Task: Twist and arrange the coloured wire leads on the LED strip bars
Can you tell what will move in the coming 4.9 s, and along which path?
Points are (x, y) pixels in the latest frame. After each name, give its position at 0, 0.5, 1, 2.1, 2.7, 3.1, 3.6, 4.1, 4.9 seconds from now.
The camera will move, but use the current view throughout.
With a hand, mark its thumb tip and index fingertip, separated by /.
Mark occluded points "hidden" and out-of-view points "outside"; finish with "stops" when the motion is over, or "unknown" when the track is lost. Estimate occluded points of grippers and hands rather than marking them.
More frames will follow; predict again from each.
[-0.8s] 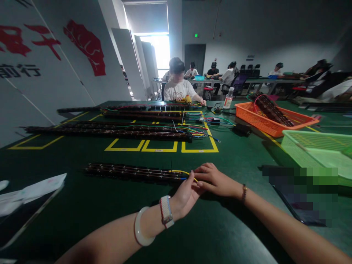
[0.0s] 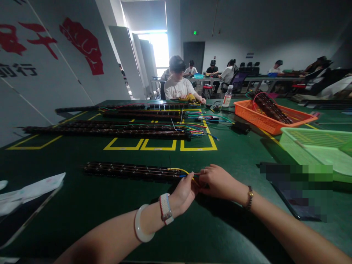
left hand: (194, 172)/(200, 174) (196, 169)/(203, 174) (198, 171)/(204, 177) (197, 172)/(203, 178) (196, 172)/(204, 178) (196, 172)/(205, 178) (201, 175)/(206, 178) (208, 182)/(212, 189) (204, 179)/(208, 184)
right hand: (202, 189)/(204, 187) (204, 172)/(205, 173) (200, 161)/(202, 161) (207, 166)/(213, 169) (204, 165)/(210, 164) (206, 162)/(216, 172) (208, 178)/(217, 185) (204, 177)/(218, 183) (194, 172)/(196, 176)

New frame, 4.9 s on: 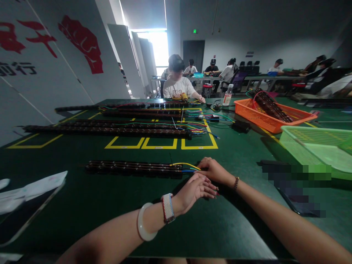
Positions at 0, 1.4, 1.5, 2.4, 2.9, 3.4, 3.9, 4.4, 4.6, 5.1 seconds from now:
left hand: (205, 176)/(209, 181) (193, 166)/(198, 170) (193, 167)/(198, 169) (193, 165)/(202, 167) (192, 165)/(200, 168) (193, 164)/(201, 167) (193, 166)/(196, 168) stops
right hand: (195, 170)/(197, 173) (200, 169)/(197, 170) (201, 167)/(203, 170) (199, 179)/(201, 187) (198, 177)/(199, 182) (200, 175)/(200, 173) (204, 177)/(197, 173) (204, 179)/(197, 177) (204, 177)/(201, 176) (205, 165)/(200, 164)

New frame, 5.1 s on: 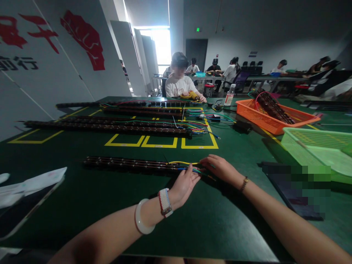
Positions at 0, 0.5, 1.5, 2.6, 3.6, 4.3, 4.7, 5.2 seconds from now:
left hand: (192, 165)/(197, 167) (192, 164)/(200, 167) (194, 166)/(202, 172) (192, 164)/(200, 171) (200, 169)/(207, 181) (203, 171)/(208, 182) stops
right hand: (205, 165)/(200, 164) (201, 161)/(198, 161) (205, 162)/(213, 167) (207, 165)/(211, 169) (208, 172)/(200, 172) (206, 168)/(200, 166) (198, 166)/(195, 163) (197, 167)/(195, 167)

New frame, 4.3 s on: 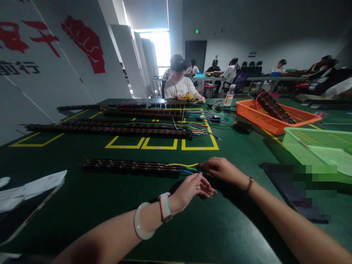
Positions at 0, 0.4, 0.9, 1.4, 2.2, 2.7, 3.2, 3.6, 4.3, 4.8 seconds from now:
left hand: (203, 173)/(208, 184) (203, 173)/(208, 184) (204, 174)/(208, 185) (201, 172)/(206, 185) (196, 168)/(200, 170) (193, 167)/(195, 172) (191, 168)/(199, 168) (192, 168)/(202, 164) (193, 167)/(203, 168) (193, 167)/(202, 170)
right hand: (206, 169)/(200, 168) (198, 168)/(195, 165) (198, 168)/(196, 169) (195, 172)/(195, 176) (196, 175)/(194, 172) (195, 178)/(192, 177) (201, 166)/(203, 169) (198, 174)/(196, 179) (194, 182)/(189, 175) (201, 176)/(202, 175)

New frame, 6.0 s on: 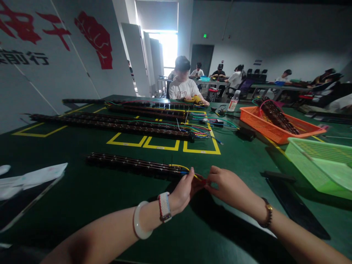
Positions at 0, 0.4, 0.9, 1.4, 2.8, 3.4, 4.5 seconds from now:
left hand: (194, 168)/(200, 175) (195, 169)/(200, 176) (195, 168)/(202, 176) (195, 169)/(202, 175) (196, 171)/(203, 175) (198, 172)/(206, 178) (208, 179)/(213, 196)
right hand: (208, 186)/(209, 186) (208, 165)/(210, 167) (209, 165)/(208, 167) (209, 198)/(213, 191) (206, 168)/(215, 174) (206, 173)/(215, 178) (209, 181)/(199, 175)

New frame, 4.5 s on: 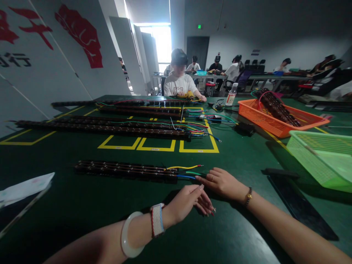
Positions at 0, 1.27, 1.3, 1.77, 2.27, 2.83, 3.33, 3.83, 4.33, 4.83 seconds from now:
short LED strip bar bundle with coloured leads: (128, 171) (127, 167) (127, 167) (127, 167) (130, 166) (152, 137) stops
long dark LED bar bundle with white tie: (142, 111) (142, 111) (142, 111) (142, 111) (142, 111) (142, 111) (142, 111) (144, 112) (127, 123) (120, 126)
left hand: (205, 184)/(210, 202) (204, 181)/(209, 200) (204, 181)/(210, 200) (206, 199)/(213, 213) (136, 197)/(146, 199) (118, 200)/(130, 200) unknown
right hand: (206, 183)/(196, 178) (218, 153)/(213, 156) (217, 153)/(213, 156) (204, 164)/(200, 161) (171, 176)/(174, 167) (184, 139)/(185, 131) (190, 126)/(192, 125) (188, 107)/(193, 108) (163, 116)/(173, 119) (172, 131)/(182, 135)

